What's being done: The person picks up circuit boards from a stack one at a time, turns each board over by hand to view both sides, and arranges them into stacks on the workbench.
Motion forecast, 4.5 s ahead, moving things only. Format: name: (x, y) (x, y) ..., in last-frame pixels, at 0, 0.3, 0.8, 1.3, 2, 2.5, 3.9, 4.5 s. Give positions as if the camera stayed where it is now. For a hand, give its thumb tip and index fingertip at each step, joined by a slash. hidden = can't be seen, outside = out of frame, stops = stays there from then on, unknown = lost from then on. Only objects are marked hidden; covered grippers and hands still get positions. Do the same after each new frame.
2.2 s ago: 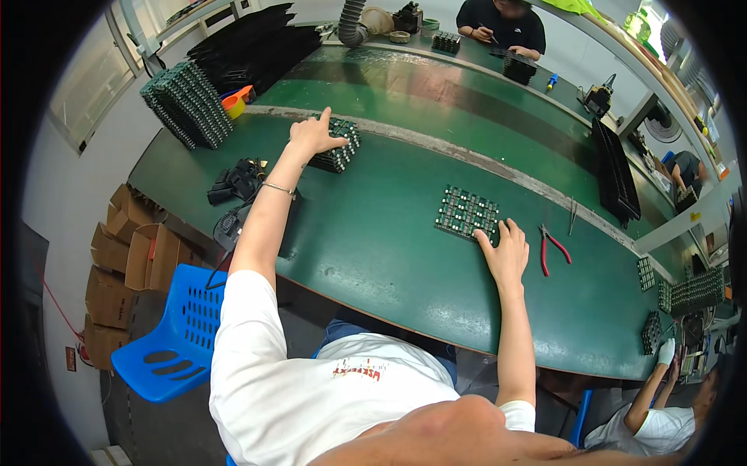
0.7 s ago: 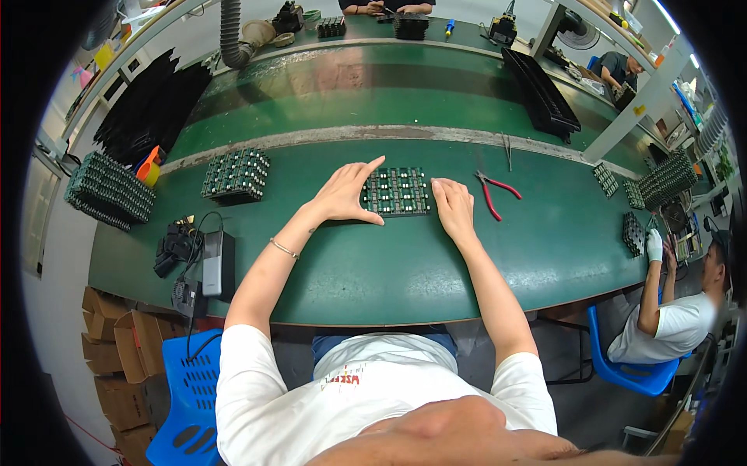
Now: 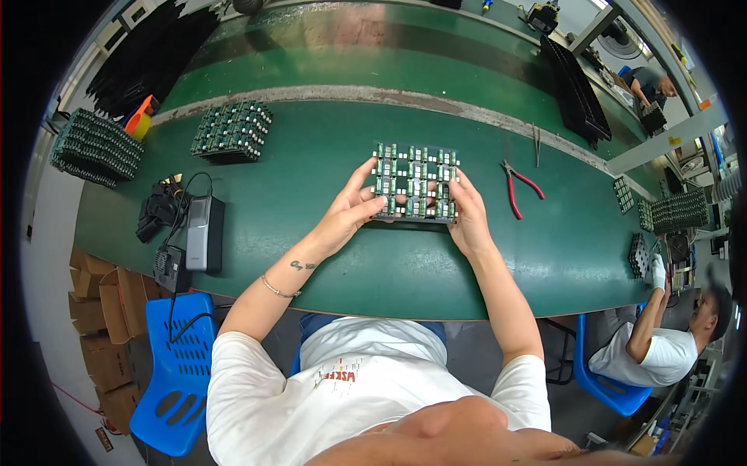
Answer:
green circuit board panel: (416, 182) (406, 196) (393, 216) (401, 212) (417, 203) (420, 206) (424, 175) (384, 192)
left hand: (381, 206)/(381, 163) (368, 195)/(376, 164) (363, 185)/(386, 171) (367, 182)/(387, 170) (370, 208)/(384, 193) (378, 224)/(387, 195) (404, 221)/(399, 172) (333, 175)/(375, 165)
right hand: (454, 182)/(441, 168) (457, 186)/(443, 173) (429, 244)/(437, 214) (438, 214)/(447, 190) (478, 171)/(439, 161) (470, 174)/(436, 166) (439, 206)/(451, 168) (453, 196)/(445, 182)

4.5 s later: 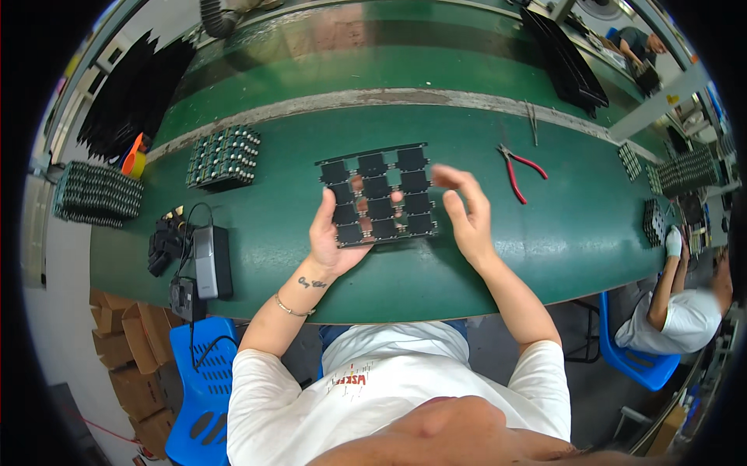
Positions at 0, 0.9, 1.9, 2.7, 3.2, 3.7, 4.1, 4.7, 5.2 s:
green circuit board panel: (378, 196) (389, 205) (402, 214) (395, 203) (382, 205) (368, 186) (199, 115) (227, 141) (228, 146)
left hand: (323, 188)/(364, 171) (314, 185)/(378, 175) (323, 193)/(397, 187) (330, 182)/(386, 174) (324, 177)/(379, 167) (318, 170)/(360, 154) (212, 124)/(195, 102) (247, 150)/(213, 125) (246, 145)/(210, 123)
right hand: (447, 191)/(437, 177) (443, 200)/(421, 200) (451, 215)/(428, 213) (442, 181)/(421, 192) (437, 189)/(416, 205) (416, 201)/(404, 218) (403, 211)/(395, 224) (401, 213)/(393, 223) (419, 220)/(407, 222)

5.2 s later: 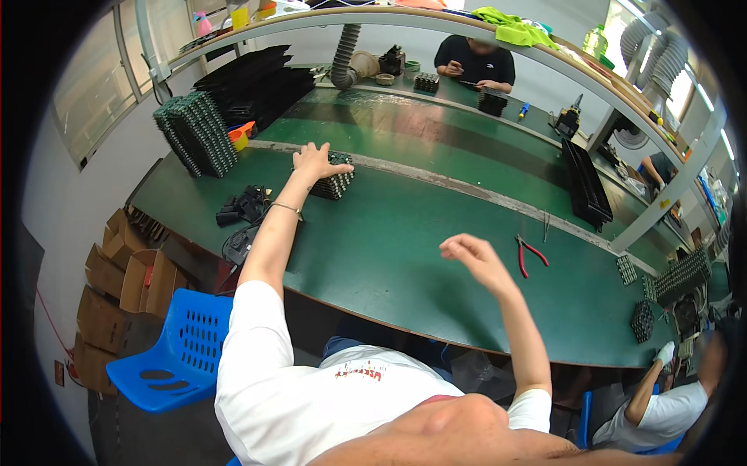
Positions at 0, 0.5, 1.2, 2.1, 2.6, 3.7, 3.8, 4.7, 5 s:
stack of circuit board panels: (642, 322) (642, 322) (642, 322) (637, 323) (635, 311) (435, 213) (430, 208) (465, 233) (459, 243)
left hand: (345, 174)/(325, 145) (403, 306)/(442, 254) (404, 376)/(407, 375) (489, 328)/(509, 302) (491, 325)/(510, 300) (431, 225)/(425, 211) (427, 230)/(420, 212) (449, 235)/(439, 204) (444, 261)/(445, 233)
right hand: (453, 246)/(444, 249) outside outside (650, 335)/(640, 345) (639, 317)/(633, 331) (461, 226)/(463, 210) (455, 226)/(459, 210) (473, 243)/(480, 231) (465, 268)/(474, 237)

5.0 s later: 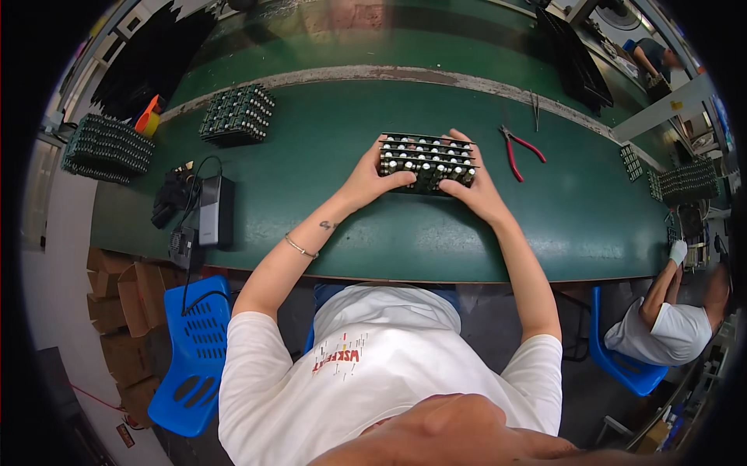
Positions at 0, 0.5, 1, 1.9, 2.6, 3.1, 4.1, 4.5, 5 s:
stack of circuit board panels: (426, 163) (435, 168) (422, 126) (423, 119) stops
green circuit board panel: hidden hidden (422, 124) (425, 123) (424, 143) (410, 162) (404, 175) (411, 173) (431, 195)
left hand: (413, 181)/(408, 141) (400, 186)/(404, 145) (400, 124)/(389, 120) (395, 157)/(420, 90) (395, 170)/(384, 108) (374, 154)/(388, 124) (371, 149)/(396, 137) (376, 149)/(400, 136) (373, 178)/(401, 162)
right hand: (442, 185)/(448, 140) (461, 200)/(464, 159) (453, 131)/(455, 124) (476, 123)/(477, 112) (469, 129)/(450, 114) (461, 149)/(448, 132) (453, 177)/(451, 160) (464, 163)/(457, 155) (472, 150)/(442, 147)

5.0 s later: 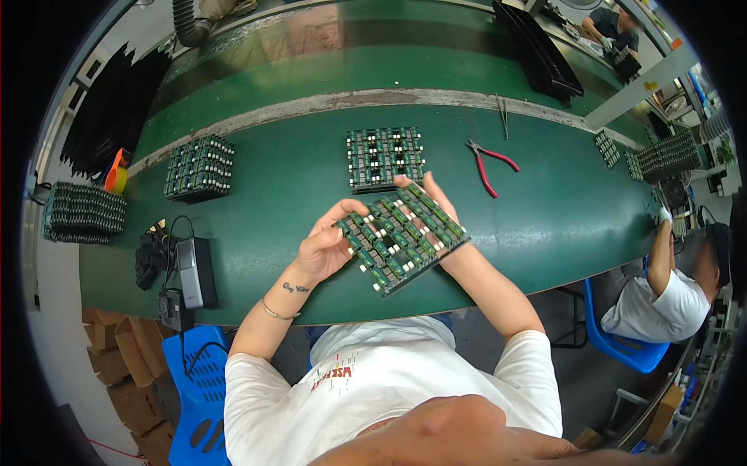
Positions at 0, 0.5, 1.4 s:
green circuit board panel: (402, 236) (398, 219) (398, 216)
left hand: (340, 231)/(366, 206) (347, 251)/(358, 218) (348, 240)/(357, 210)
right hand: (439, 178)/(406, 183) (457, 167)/(397, 165) (443, 168)/(393, 165)

